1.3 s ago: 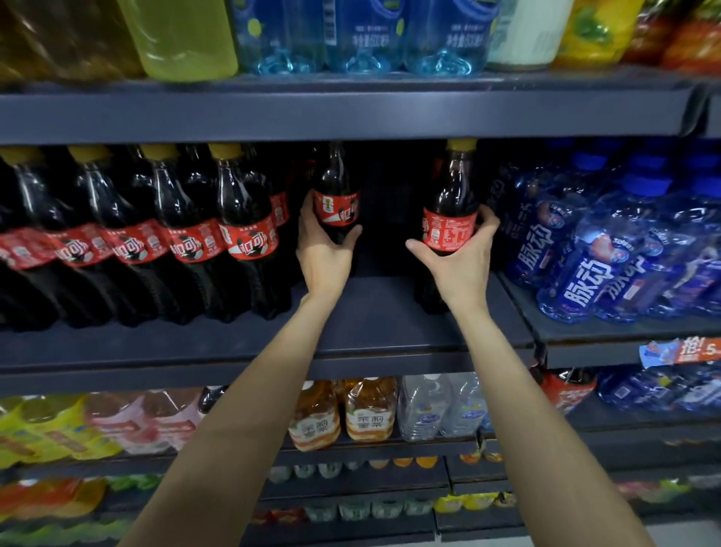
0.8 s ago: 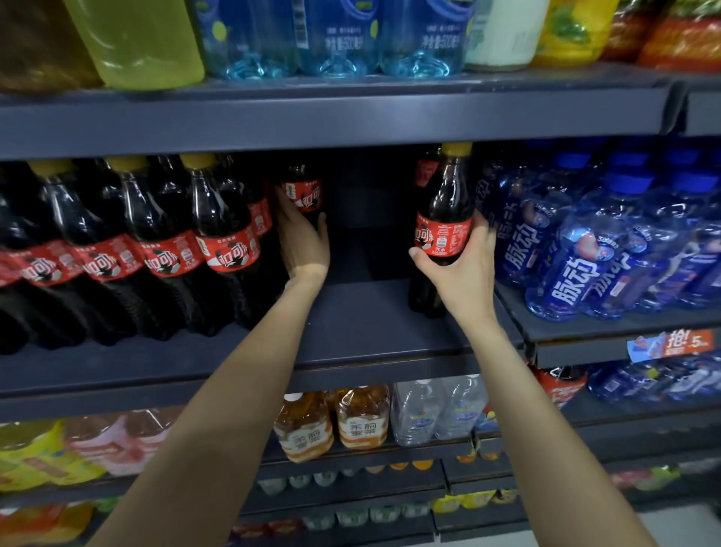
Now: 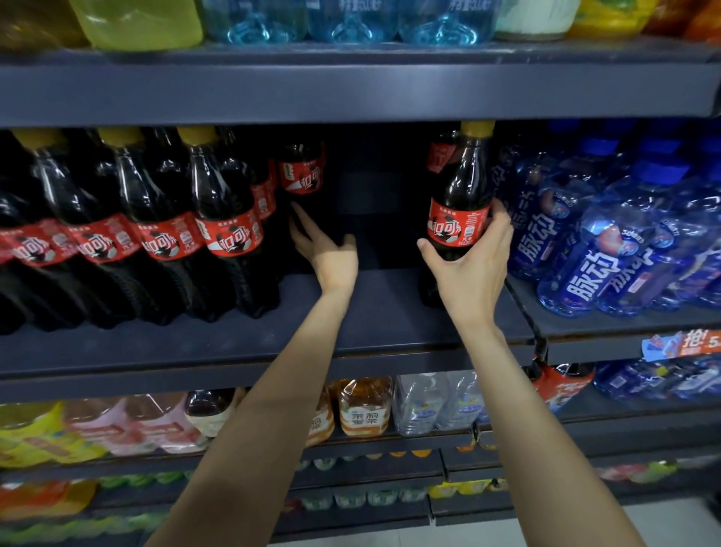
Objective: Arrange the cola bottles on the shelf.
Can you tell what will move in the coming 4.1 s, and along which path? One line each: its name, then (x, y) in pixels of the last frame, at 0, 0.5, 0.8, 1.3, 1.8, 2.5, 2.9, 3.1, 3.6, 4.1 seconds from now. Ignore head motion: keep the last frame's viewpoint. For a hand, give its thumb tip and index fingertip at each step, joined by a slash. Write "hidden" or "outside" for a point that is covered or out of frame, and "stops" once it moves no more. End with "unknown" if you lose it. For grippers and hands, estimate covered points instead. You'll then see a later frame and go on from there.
cola bottle with red label: (457, 222) (329, 205) (301, 200) (300, 199) (300, 199) hidden hidden hidden hidden hidden
cola bottle with red label: (439, 161) (439, 161) (439, 161) (447, 166) (428, 180) (310, 241) (294, 233) (288, 226) stops
left hand: (345, 235)/(293, 202) (285, 257)/(272, 222) (244, 251)/(204, 205) (276, 262)/(211, 224) (270, 267)/(204, 233) (335, 251)/(274, 195) (263, 260)/(223, 215) (268, 259)/(213, 204) (294, 294)/(286, 215) (292, 293)/(283, 216)
right hand: (420, 241)/(486, 203) (312, 236)/(345, 185) (282, 224)/(325, 173) (422, 203)/(444, 183) (404, 213)/(441, 167) (312, 305)/(344, 213) (300, 285)/(325, 212) (295, 279)/(319, 209) (327, 198)/(335, 202) (332, 186)/(337, 166)

